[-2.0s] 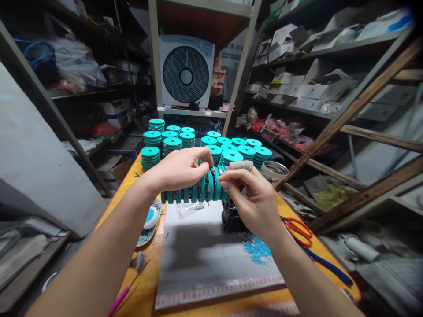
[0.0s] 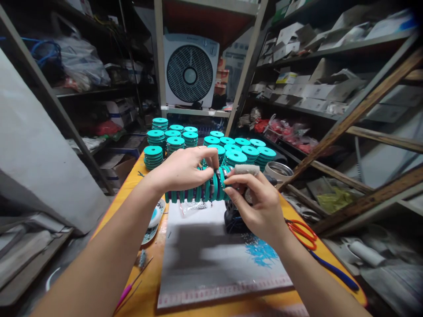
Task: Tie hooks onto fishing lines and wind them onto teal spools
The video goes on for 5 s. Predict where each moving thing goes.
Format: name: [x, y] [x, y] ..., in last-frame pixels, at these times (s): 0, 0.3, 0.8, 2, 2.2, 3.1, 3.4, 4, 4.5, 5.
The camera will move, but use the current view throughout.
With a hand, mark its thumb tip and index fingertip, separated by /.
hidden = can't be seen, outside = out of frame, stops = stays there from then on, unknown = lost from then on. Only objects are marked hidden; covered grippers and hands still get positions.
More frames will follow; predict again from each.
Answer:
row of teal spools on a spindle: [197, 188] [196, 188] [204, 188] [207, 184] [208, 184] [198, 183] [193, 182] [188, 183] stops
left hand: [210, 169]/[217, 169] [209, 170]/[217, 170] [212, 168]/[221, 164] [201, 207]/[218, 173] [198, 205]/[213, 172] [184, 197]/[184, 160] [184, 197]/[188, 166] stops
right hand: [228, 190]/[228, 185] [224, 187]/[226, 190] [254, 239]/[249, 241] [250, 242]/[249, 246] [246, 241]/[240, 241] [210, 165]/[209, 163] [184, 169]/[184, 170] [181, 170]/[181, 171] [179, 173]/[181, 174] [187, 178]/[186, 181]

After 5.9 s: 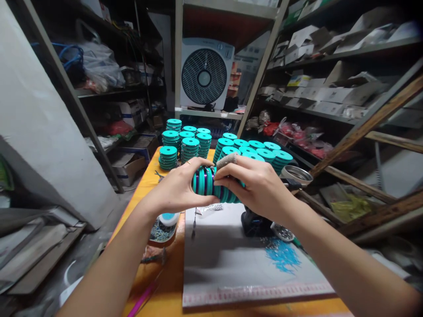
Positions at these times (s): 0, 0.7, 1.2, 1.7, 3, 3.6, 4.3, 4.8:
row of teal spools on a spindle: [219, 184] [223, 183] [230, 184] hidden [220, 185] stops
right hand: [221, 179]/[218, 181] [235, 201]/[220, 185] [272, 243]/[270, 243] [280, 237]/[277, 240] [223, 172]/[217, 171] [222, 176]/[219, 180] [219, 184]/[212, 187] [220, 190]/[205, 181]

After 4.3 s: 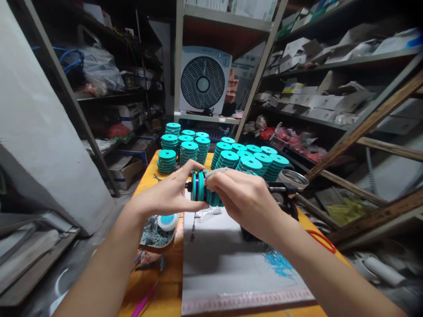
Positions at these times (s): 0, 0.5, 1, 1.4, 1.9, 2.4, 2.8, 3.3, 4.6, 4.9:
row of teal spools on a spindle: [217, 189] [217, 189] [227, 189] [236, 190] [233, 189] [232, 189] [233, 189] [233, 189] [226, 190] [225, 190]
left hand: [206, 206]/[205, 175] [206, 206]/[206, 174] [215, 210]/[218, 167] [232, 207]/[233, 168] [226, 205]/[223, 168] [224, 209]/[222, 169] [223, 208]/[223, 169] [225, 210]/[223, 168] [223, 207]/[223, 173] [222, 207]/[224, 174]
right hand: [219, 188]/[212, 192] [219, 194]/[205, 186] [287, 212]/[276, 192] [283, 253]/[277, 253] [269, 252]/[265, 253] [276, 254]/[272, 255] [273, 255]/[266, 256] [270, 255]/[267, 259] [230, 190]/[226, 190] [234, 190]/[231, 193]

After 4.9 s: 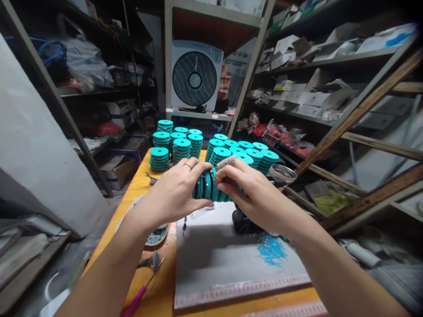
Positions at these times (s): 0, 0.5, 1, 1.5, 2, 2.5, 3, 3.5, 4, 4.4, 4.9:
row of teal spools on a spindle: [214, 185] [213, 184] [214, 183] [218, 185] [224, 184] [223, 184] [220, 184] [217, 184] [218, 183] [218, 183] [221, 183]
left hand: [212, 202]/[213, 169] [210, 201]/[213, 170] [211, 199]/[212, 169] [213, 200]/[215, 165] [221, 202]/[220, 166] [222, 201]/[220, 167] [223, 199]/[218, 172] [220, 199]/[217, 169] [222, 197]/[219, 170] [220, 196]/[218, 172] [230, 200]/[223, 161]
right hand: [222, 184]/[219, 187] [224, 188]/[216, 190] [227, 200]/[214, 189] [253, 212]/[248, 190] [264, 241]/[264, 244] [270, 233]/[267, 236] [235, 185]/[231, 184] [234, 185]/[230, 186] [234, 191]/[226, 193] [236, 199]/[224, 188] [275, 226]/[265, 209]

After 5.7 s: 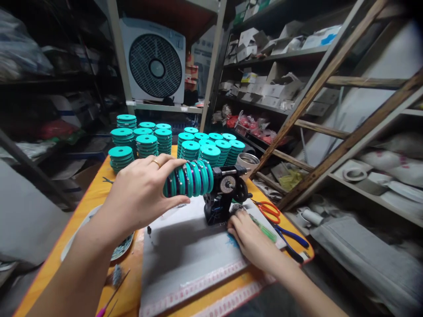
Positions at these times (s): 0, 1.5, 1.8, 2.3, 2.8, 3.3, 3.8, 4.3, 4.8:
row of teal spools on a spindle: [182, 179] [170, 180] [169, 180] [169, 180] [169, 180] [171, 179] [172, 180] [168, 185] [172, 184]
left hand: [190, 197]/[186, 163] [187, 192]/[181, 163] [186, 193]/[180, 165] [185, 194]/[179, 164] [185, 191]/[180, 166] [185, 193]/[180, 166] [184, 192]/[181, 163] [118, 164]/[138, 169] [123, 228]/[139, 165]
right hand: [235, 227]/[232, 231] [186, 178]/[189, 175] [185, 179]/[188, 175] [184, 181]/[188, 180] [186, 185]/[187, 184] [200, 191]/[184, 186] [199, 206]/[188, 183] [182, 165]/[178, 158] [175, 163]/[174, 165]

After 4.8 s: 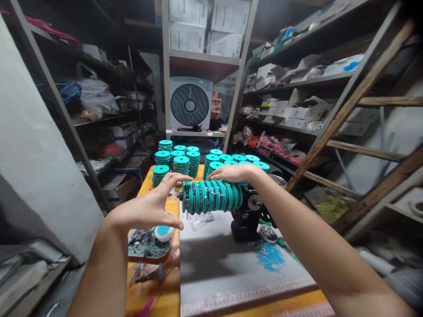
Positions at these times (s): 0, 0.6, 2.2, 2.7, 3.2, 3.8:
row of teal spools on a spindle: [211, 196] [212, 196] [207, 193] [200, 195] stops
left hand: [185, 221]/[193, 180] [196, 210]/[195, 182] [192, 201]/[189, 182] [189, 208]/[188, 186] stops
right hand: [211, 180]/[209, 181] [272, 241]/[266, 241] [208, 197]/[206, 189] [194, 189]/[191, 185] [193, 192]/[188, 189] [193, 193]/[189, 192]

